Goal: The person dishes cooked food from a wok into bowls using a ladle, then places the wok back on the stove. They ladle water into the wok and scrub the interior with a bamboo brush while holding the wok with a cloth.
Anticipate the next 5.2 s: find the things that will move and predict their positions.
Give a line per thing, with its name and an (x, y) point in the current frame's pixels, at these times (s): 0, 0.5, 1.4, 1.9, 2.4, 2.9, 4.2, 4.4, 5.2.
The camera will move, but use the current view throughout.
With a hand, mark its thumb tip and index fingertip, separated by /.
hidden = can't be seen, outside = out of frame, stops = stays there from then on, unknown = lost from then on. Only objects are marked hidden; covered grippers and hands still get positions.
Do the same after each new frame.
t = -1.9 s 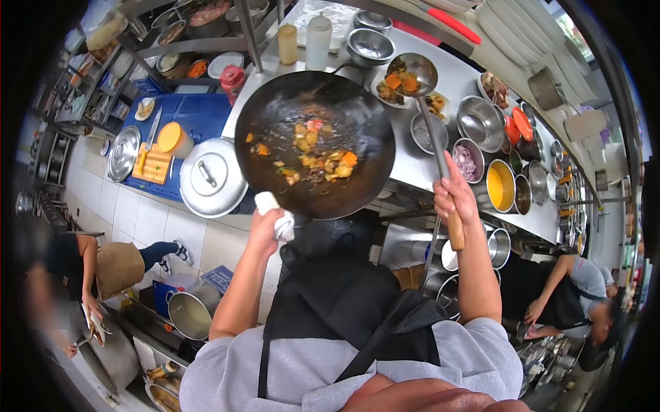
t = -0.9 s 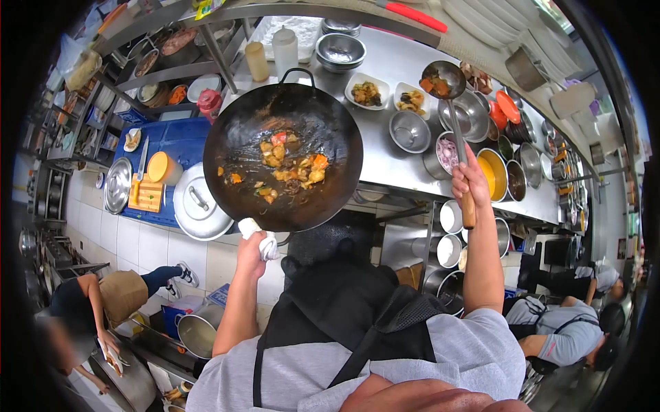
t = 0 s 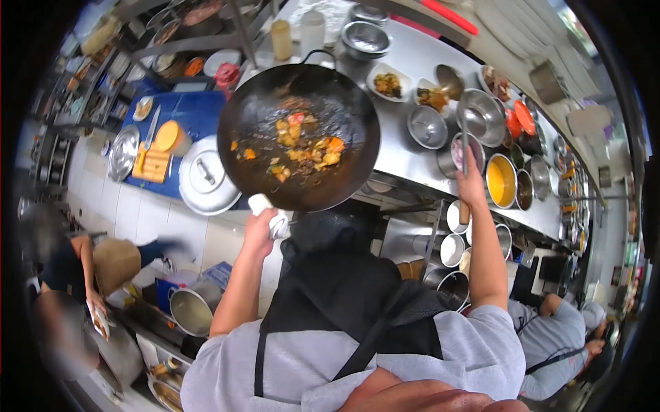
black wok: (298, 138) (285, 142) (290, 145) (303, 142) (310, 138) (315, 136) (291, 147) (286, 150) (253, 156)
steel ladle with wooden handle: (462, 129) (379, 173) (347, 207) (358, 198) (475, 128) (467, 130) (419, 121) (361, 162) (364, 173)
white cloth: (271, 215) (273, 213) (286, 212) (292, 213) (291, 220) (291, 218) (287, 217) (284, 217) (257, 215)
left hand: (275, 210)/(276, 205) (277, 203)/(278, 201) (293, 203)/(290, 200) (296, 202)/(294, 202) (293, 211)/(292, 209) (296, 210)/(295, 208) (290, 210)/(290, 208) (286, 210)/(285, 206) (260, 212)/(255, 200)
right hand: (462, 172)/(471, 146) (409, 240)/(407, 201) (392, 274)/(381, 231) (402, 246)/(387, 217) (476, 181)/(483, 152) (459, 171)/(469, 151) (422, 185)/(434, 150) (384, 218)/(386, 180) (388, 227)/(382, 185)

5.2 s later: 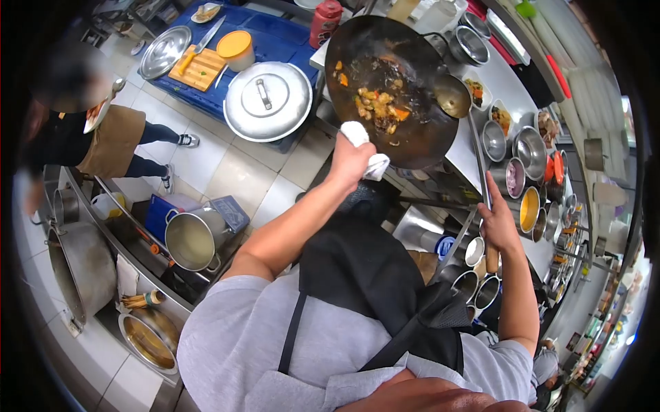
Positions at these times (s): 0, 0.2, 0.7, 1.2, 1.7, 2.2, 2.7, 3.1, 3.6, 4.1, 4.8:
black wok: (391, 93) (395, 73) (399, 103) (418, 124) (410, 99) (418, 100) (420, 100) (415, 101) (423, 102) (397, 106) (391, 72)
steel ladle with wooden handle: (480, 154) (451, 164) (463, 156) (481, 177) (501, 129) (519, 132) (515, 132) (513, 131) (506, 143) (441, 146) (433, 131)
white cloth: (366, 150) (378, 146) (371, 165) (373, 180) (364, 156) (379, 163) (386, 167) (381, 166) (388, 165) (364, 163) (369, 131)
left hand: (373, 148)/(368, 134) (383, 145)/(361, 130) (374, 165)/(359, 148) (380, 172)/(378, 167) (369, 149)/(366, 144) (386, 158)/(380, 154) (390, 161)/(386, 159) (386, 158)/(381, 157) (395, 162)/(389, 155) (371, 158)/(365, 146) (377, 135)/(348, 120)
right hand: (483, 205)/(491, 170) (457, 203)/(457, 170) (491, 229)/(478, 190) (496, 216)/(489, 196) (491, 165)/(498, 150) (518, 170)/(520, 151) (511, 171)/(518, 151) (507, 163)/(510, 150) (512, 185)/(510, 160) (463, 204)/(463, 173) (471, 213)/(453, 172)

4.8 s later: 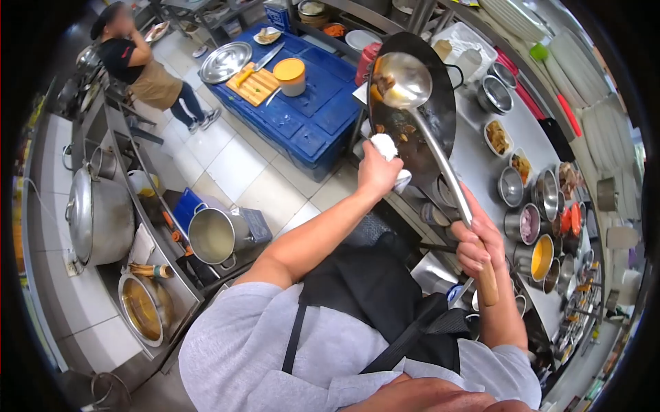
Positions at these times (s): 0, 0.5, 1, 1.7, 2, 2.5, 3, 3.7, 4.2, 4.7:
black wok: (412, 108) (427, 129) (422, 103) (396, 128) (395, 115) (388, 145) (392, 141) (405, 125) (431, 121) (520, 134)
steel ladle with wooden handle: (437, 152) (478, 168) (453, 158) (425, 160) (441, 145) (462, 180) (522, 172) (485, 169) (476, 205) (526, 206)
white cloth: (390, 157) (394, 174) (395, 137) (366, 172) (370, 146) (347, 197) (356, 199) (369, 175) (390, 165) (483, 158)
left hand: (396, 160)/(374, 146) (402, 172)/(397, 163) (402, 135)/(384, 126) (369, 170)/(364, 157) (375, 144)/(354, 136) (354, 190)/(353, 187) (362, 193)/(359, 189) (375, 170)/(371, 168) (398, 161)/(394, 152) (490, 154)/(486, 149)
right hand: (466, 224)/(455, 192) (485, 210)/(484, 188) (478, 208)/(465, 175) (430, 202)/(434, 173) (494, 225)/(469, 182) (484, 220)/(474, 200) (509, 203)/(521, 187) (485, 217)/(492, 189) (507, 263)/(499, 242) (540, 262)/(541, 238)

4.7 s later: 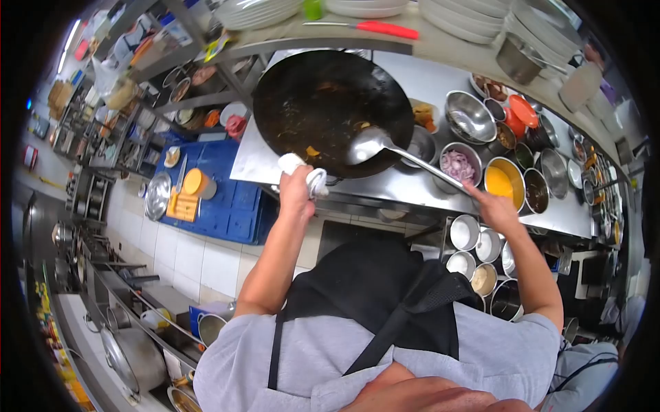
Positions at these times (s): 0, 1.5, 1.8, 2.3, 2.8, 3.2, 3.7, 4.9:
black wok: (332, 113) (356, 89) (332, 133) (212, 300) (274, 397) outside stops
steel ladle with wooden handle: (421, 163) (473, 111) (389, 119) (246, 252) (237, 359) outside outside outside
white cloth: (305, 174) (348, 125) (305, 198) (271, 342) (308, 387) (317, 405) (358, 358) (391, 410)
left hand: (308, 166)/(306, 162) (345, 117)/(342, 116) (297, 189)/(300, 186) (261, 340)/(262, 338) (304, 392)/(301, 388) (317, 409)/(315, 406) (362, 353)/(374, 361) (338, 385)/(325, 388)
right hand: (485, 206)/(465, 181) (531, 156)/(515, 130) (457, 169)/(444, 149) (341, 201)/(317, 201) (251, 284)/(242, 297) (253, 395)/(254, 402) outside outside

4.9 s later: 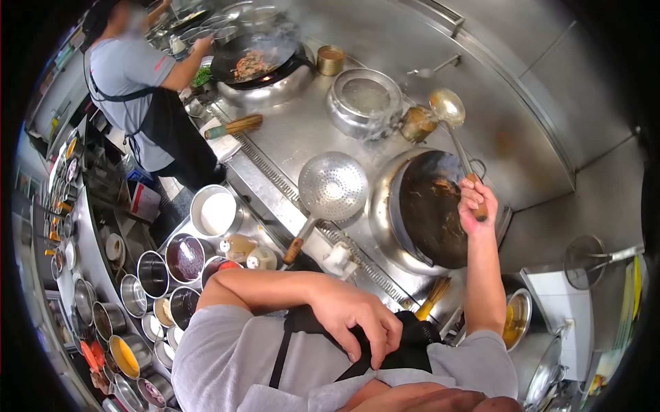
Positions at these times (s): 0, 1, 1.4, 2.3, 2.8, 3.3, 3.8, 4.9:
steel ladle with wooden handle: (459, 147) (458, 265) (445, 268) (439, 278) (439, 278) (439, 278) (439, 278) (457, 205)
left hand: (359, 363)/(375, 368) (421, 334)/(430, 316) (396, 308)/(405, 306) (382, 405)/(387, 402) (375, 353)/(380, 344) (385, 338)/(393, 322) (376, 338)/(379, 328) (294, 294)/(288, 279)
right hand: (480, 182)/(475, 174) (458, 314)/(461, 290) (432, 332)/(453, 312) outside outside outside outside (424, 274)/(438, 255)

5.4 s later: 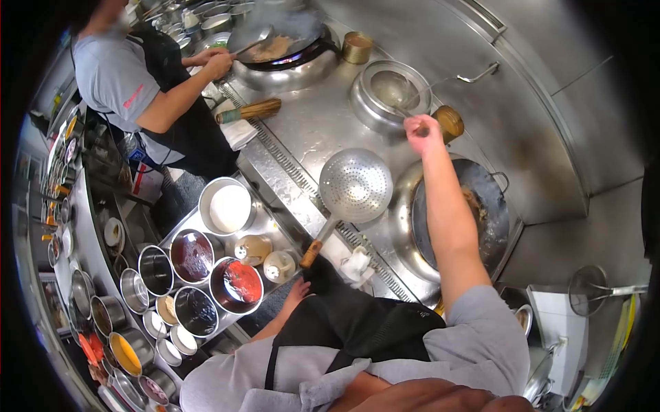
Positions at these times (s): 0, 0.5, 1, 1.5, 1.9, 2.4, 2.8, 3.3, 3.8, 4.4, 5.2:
steel ladle with wooden handle: (404, 111) (472, 158) (495, 265) (499, 304) (489, 288) (519, 273) (500, 255) (475, 262) (459, 271) (464, 221) (488, 222)
perforated steel skimmer: (353, 191) (353, 191) (362, 184) (424, 145) (473, 206) (475, 165) (459, 158) (363, 181) (368, 175) stops
bamboo brush with yellow handle: (440, 312) (440, 312) (440, 312) (440, 312) (440, 312) (440, 312) (440, 312) (440, 312) (445, 313) (452, 314) (502, 304)
left hand: (310, 292)/(301, 277) (307, 266)/(310, 264) (327, 241)/(336, 247) (401, 257)/(403, 245) (451, 277)/(449, 272) (434, 258)/(432, 243) (418, 250)/(412, 228) (358, 252)/(357, 252) (443, 298)/(461, 279) (468, 178)/(463, 180) (515, 190)/(507, 195)
right hand: (410, 121)/(406, 119) (494, 201)/(486, 189) (503, 305)/(501, 287) (491, 352)/(493, 327) (488, 346)/(491, 319) (502, 319)/(515, 299) (485, 305)/(499, 283) (469, 314)/(477, 292) (473, 322)/(463, 303) (430, 330)/(431, 326) (488, 326)/(500, 310)

